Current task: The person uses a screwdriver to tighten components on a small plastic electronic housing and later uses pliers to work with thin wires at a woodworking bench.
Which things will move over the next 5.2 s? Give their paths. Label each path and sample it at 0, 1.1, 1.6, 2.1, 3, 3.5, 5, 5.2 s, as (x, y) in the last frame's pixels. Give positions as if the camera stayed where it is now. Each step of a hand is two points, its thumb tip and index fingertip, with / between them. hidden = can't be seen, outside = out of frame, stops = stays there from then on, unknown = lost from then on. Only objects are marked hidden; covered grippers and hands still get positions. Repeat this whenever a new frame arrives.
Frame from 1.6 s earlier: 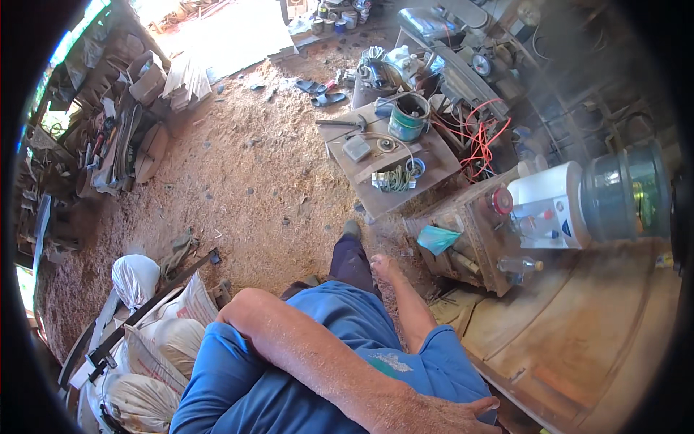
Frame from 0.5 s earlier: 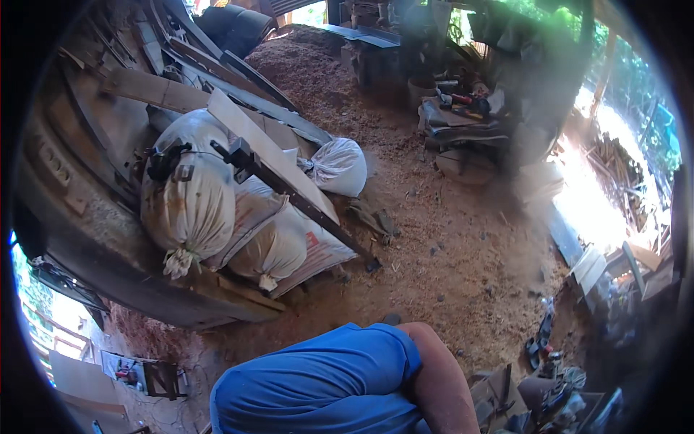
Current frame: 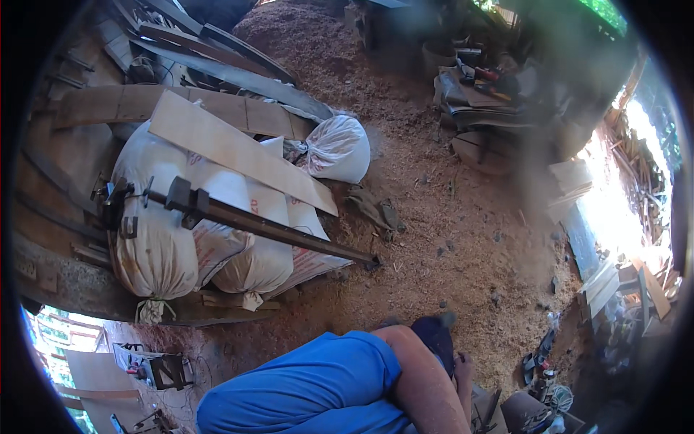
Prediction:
left hand: (451, 409)/(457, 403) (442, 208)/(438, 209) (439, 194)/(435, 196) (438, 184)/(435, 187) (439, 186)/(435, 189) (503, 145)/(502, 152) (518, 352)/(516, 345) (515, 349)/(513, 342)
right hand: (457, 358)/(459, 354) (471, 288)/(472, 287) (474, 222)/(475, 225) (471, 242)/(471, 242) (476, 228)/(475, 229) (479, 222)/(480, 227) (422, 396)/(420, 395) (432, 409)/(429, 407)

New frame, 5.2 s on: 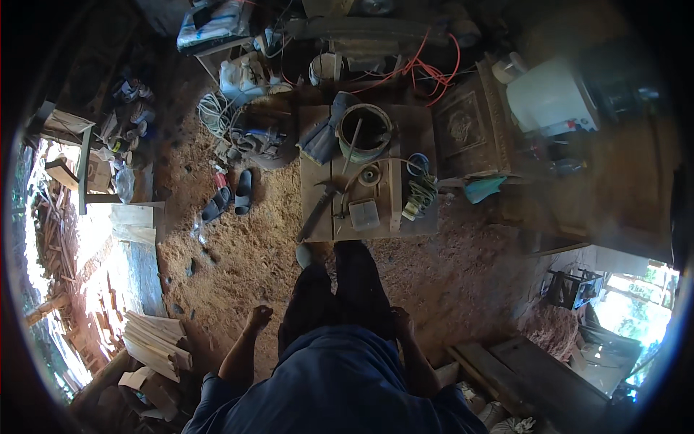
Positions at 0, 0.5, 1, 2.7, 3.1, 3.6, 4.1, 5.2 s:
long metal file: (352, 146) (352, 146) (381, 122) (388, 96) (394, 101) (411, 91) (394, 115) hidden
left hand: (274, 307)/(274, 312) (337, 200)/(326, 187) (383, 155)/(381, 147) (363, 151)/(362, 147) (354, 152)/(352, 151) (341, 136)/(343, 134) (352, 147)/(352, 140) (274, 263)/(265, 264)
right hand: (389, 312)/(389, 308) (406, 288)/(404, 286) (421, 281)/(418, 281) (396, 125)/(402, 131) (401, 128)/(401, 132) (417, 121)/(414, 128) (401, 146)/(396, 149) (394, 371)/(399, 366)

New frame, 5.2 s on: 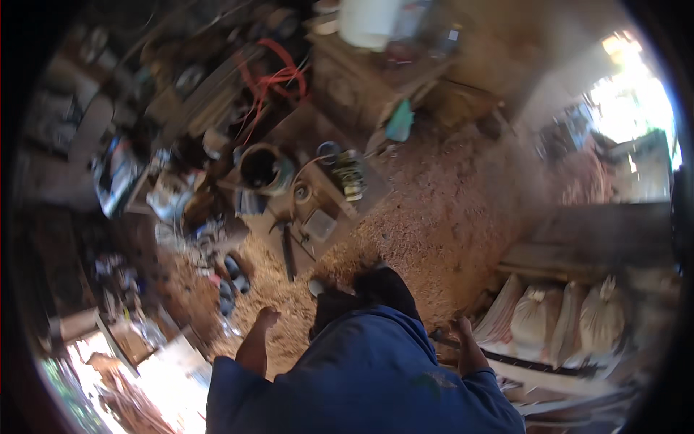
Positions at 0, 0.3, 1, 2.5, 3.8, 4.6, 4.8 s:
left hand: (282, 312)/(278, 317) (358, 241)/(355, 240) (643, 242)/(636, 242) (657, 128)/(654, 125) (559, 66)/(553, 64) (532, 66)/(526, 62) (531, 64)/(525, 61)
right hand: (446, 329)/(448, 322) (428, 327)/(428, 325) (500, 298)/(497, 301) (581, 184)/(578, 185) (560, 99)/(559, 101) (524, 47)/(523, 44) (520, 51)/(519, 51)

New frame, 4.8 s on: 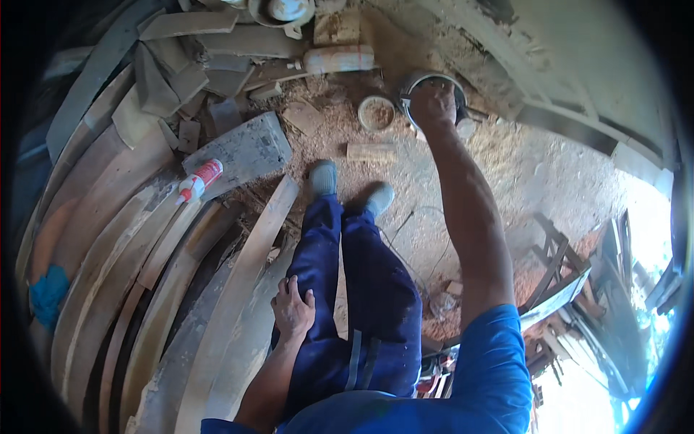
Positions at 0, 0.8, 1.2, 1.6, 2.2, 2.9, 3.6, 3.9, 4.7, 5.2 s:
left hand: (309, 294)/(294, 278) (301, 290)/(293, 278) (303, 289)/(294, 277) (307, 287)/(298, 275) (318, 298)/(322, 273) (351, 237)/(373, 225) (324, 297)/(320, 279) (374, 358)/(379, 350) (350, 377)/(353, 367) (356, 419)/(358, 415)
right hand: (420, 103)/(419, 96) (415, 136)/(421, 127) (381, 99)/(384, 94) (395, 121)/(394, 117) (397, 316)/(400, 307) (287, 410)/(283, 403) (323, 378)/(324, 370) (298, 394)/(298, 390) (274, 374)/(275, 369) (278, 392)/(279, 388)

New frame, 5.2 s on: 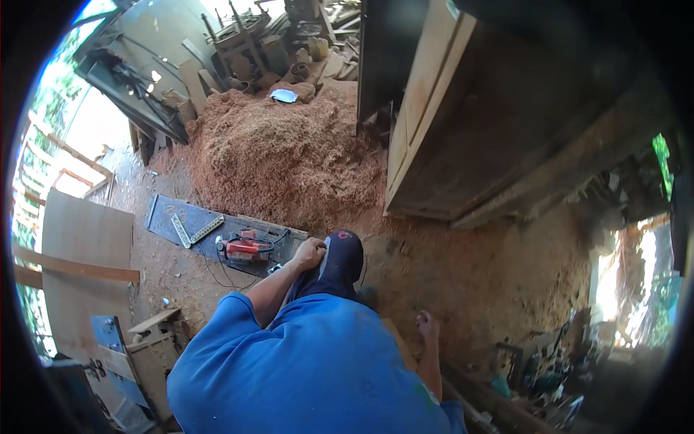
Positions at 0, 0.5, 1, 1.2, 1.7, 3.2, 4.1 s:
dark-handled cutting pliers: hidden hidden hidden hidden hidden (358, 115) (352, 236)
left hand: (325, 250)/(326, 247) (358, 132)/(361, 134) (419, 21)/(422, 29) (423, 25)/(430, 33) (437, 16)/(436, 17) (366, 127)/(357, 115) (286, 261)/(283, 258)
right hand: (418, 316)/(420, 311) (452, 229)/(461, 216) (471, 62)/(509, 68) (497, 76)/(526, 105) (491, 68)/(517, 103) (405, 158)/(417, 149) (355, 239)/(343, 235)

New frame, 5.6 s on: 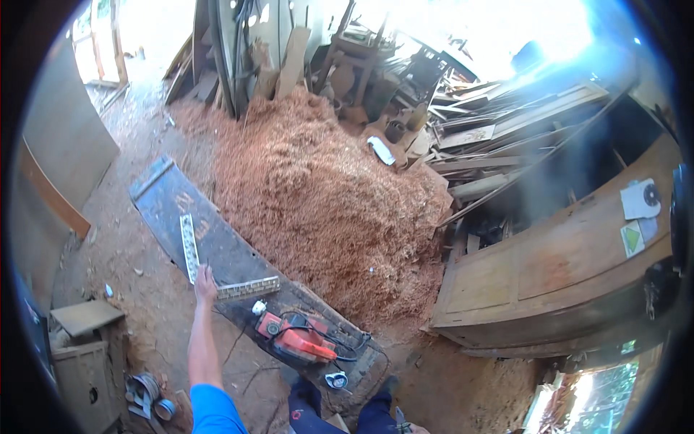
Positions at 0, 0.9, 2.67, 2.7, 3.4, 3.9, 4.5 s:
dark-handled cutting pliers: (401, 421) (417, 428) outside outside (528, 421) (441, 407) (271, 294)
power strip housing with metal contacts: (246, 289) outside hidden hidden hidden hidden outside
left hand: (218, 267)/(219, 268) outside outside outside outside outside outside/(236, 397)
right hand: outside/(398, 433) outside/(404, 423) outside outside (547, 422)/(537, 421) (457, 416)/(452, 409) (280, 306)/(275, 285)

